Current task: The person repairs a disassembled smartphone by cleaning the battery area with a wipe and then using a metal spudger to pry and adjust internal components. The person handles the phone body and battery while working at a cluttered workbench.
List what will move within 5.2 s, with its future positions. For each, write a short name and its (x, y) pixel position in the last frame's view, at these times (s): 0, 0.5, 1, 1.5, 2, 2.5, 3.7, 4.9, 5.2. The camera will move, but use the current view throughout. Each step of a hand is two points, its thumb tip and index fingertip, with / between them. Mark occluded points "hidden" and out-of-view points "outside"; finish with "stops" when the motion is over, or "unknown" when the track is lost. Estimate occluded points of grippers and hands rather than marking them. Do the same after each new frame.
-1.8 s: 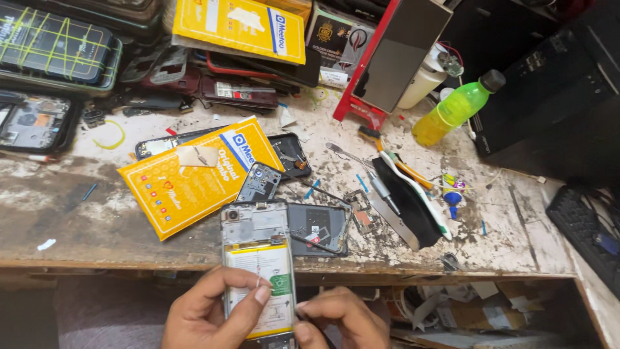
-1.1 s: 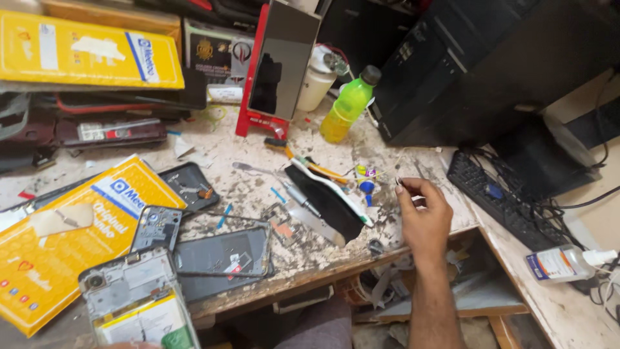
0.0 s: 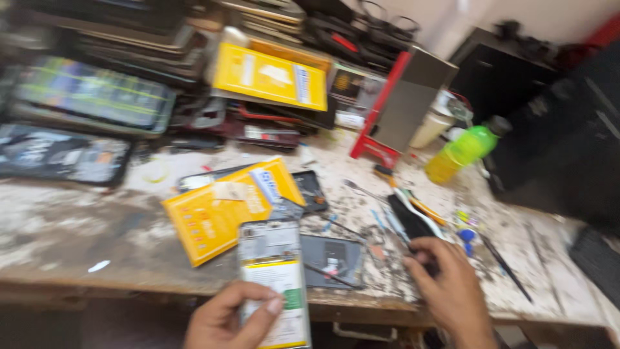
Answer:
flat metal pry blade: (401, 248) (434, 267) (319, 299) (315, 294) stops
left hand: (275, 305)/(271, 299) (281, 304)/(281, 299) (286, 311)/(285, 306) (286, 314)/(286, 310) stops
right hand: (406, 261)/(415, 245) (421, 275)/(426, 265) (320, 319)/(323, 303) (313, 318)/(319, 308) stops

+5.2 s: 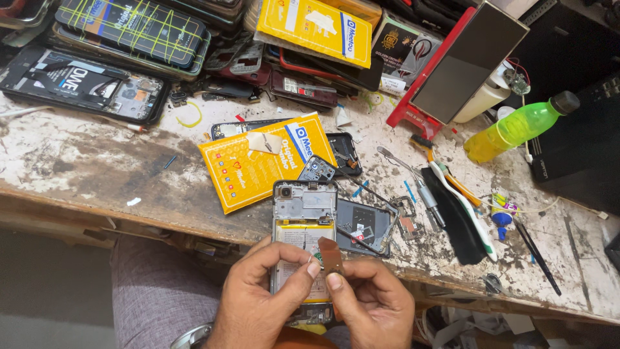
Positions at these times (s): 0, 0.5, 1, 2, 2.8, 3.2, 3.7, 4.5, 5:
opened smartphone with exposed battery: (303, 251) (303, 251) (303, 251) (310, 264) (312, 261) (309, 263) (301, 270) (302, 261) (302, 261)
flat metal pry blade: (330, 259) (330, 259) (330, 259) (368, 256) (353, 273) (353, 275) (351, 276) (326, 278) (324, 276)
left hand: (310, 272)/(308, 267) (310, 272)/(309, 267) (309, 272)/(309, 267) (314, 283)/(309, 278) (319, 294)/(318, 277) (315, 294)/(314, 289) (307, 294)/(303, 287) (300, 293)/(297, 283) (300, 292)/(294, 279)
right hand: (335, 280)/(340, 271) (336, 279)/(340, 270) (334, 280)/(340, 270) (361, 269)/(366, 257) (336, 280)/(341, 272) (334, 287)/(340, 280) (349, 284)/(336, 267) (330, 284)/(333, 276) (328, 285)/(332, 274)

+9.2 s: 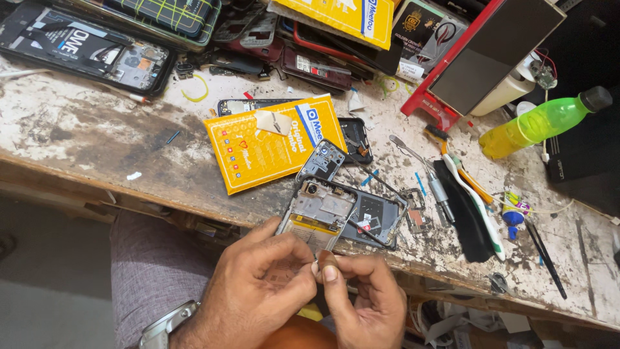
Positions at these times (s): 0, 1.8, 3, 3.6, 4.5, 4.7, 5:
opened smartphone with exposed battery: (309, 244) hidden (298, 260) stops
flat metal pry blade: (327, 262) hidden (324, 279) stops
left hand: (309, 275)/(303, 264) (373, 336)/(371, 328) (298, 291)/(294, 282) stops
right hand: (329, 272)/(334, 263) (391, 291)/(390, 280) (328, 286)/(336, 273) stops

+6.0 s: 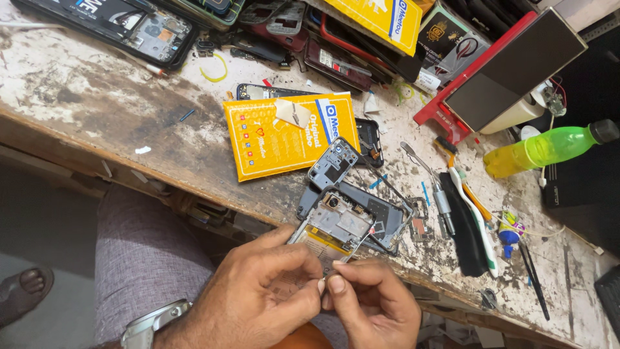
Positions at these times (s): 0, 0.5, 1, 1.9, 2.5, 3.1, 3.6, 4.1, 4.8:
opened smartphone with exposed battery: (314, 258) (313, 258) (312, 265) (306, 276) (311, 280) (310, 274) (310, 272) stops
flat metal pry blade: (332, 274) (334, 276) (342, 286) hidden hidden hidden hidden hidden hidden
left hand: (315, 293)/(311, 281) (319, 286)/(313, 280) (322, 290)/(312, 283) (322, 289)/(320, 283) (324, 297)/(320, 295) (326, 294)/(322, 289) (325, 294)/(320, 289) (323, 285)/(318, 280) (320, 278)/(322, 279)
right hand: (335, 281)/(338, 271) (337, 283)/(341, 272) (333, 296)/(345, 264) (331, 278)/(340, 273) (327, 285)/(345, 290) (332, 279)/(344, 279) (332, 285)/(345, 278) (330, 276)/(342, 273) (332, 282)/(345, 282)

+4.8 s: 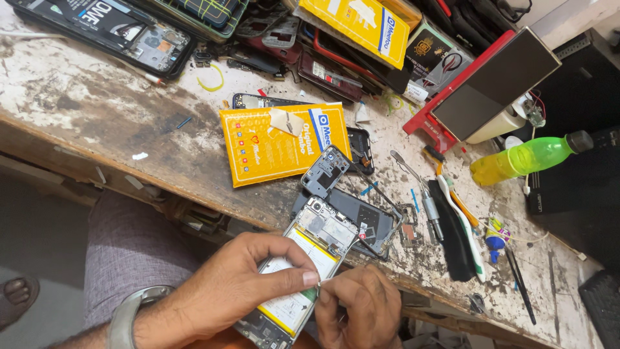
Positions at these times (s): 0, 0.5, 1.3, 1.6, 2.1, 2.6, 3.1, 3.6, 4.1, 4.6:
opened smartphone with exposed battery: (297, 273) (295, 269) (284, 257) (296, 257) (299, 257) (308, 256) (311, 259) (307, 251) (313, 253) (313, 258)
left hand: (310, 281)/(312, 283) (309, 271)/(310, 273) (292, 265)/(296, 264) (302, 262)/(306, 263) (305, 264)/(309, 263) (314, 266)/(317, 265) (312, 270)/(317, 268) (309, 265)/(315, 260) (312, 269)/(318, 265) (314, 269)/(322, 268)
right hand: (322, 285)/(334, 284) (331, 298)/(344, 297) (409, 240)/(413, 244) (437, 195)/(441, 190) (449, 192)/(455, 189) (358, 282)/(374, 271) (326, 300)/(345, 273) (321, 289)/(335, 281) (330, 290)/(345, 267) (333, 288)/(344, 272)

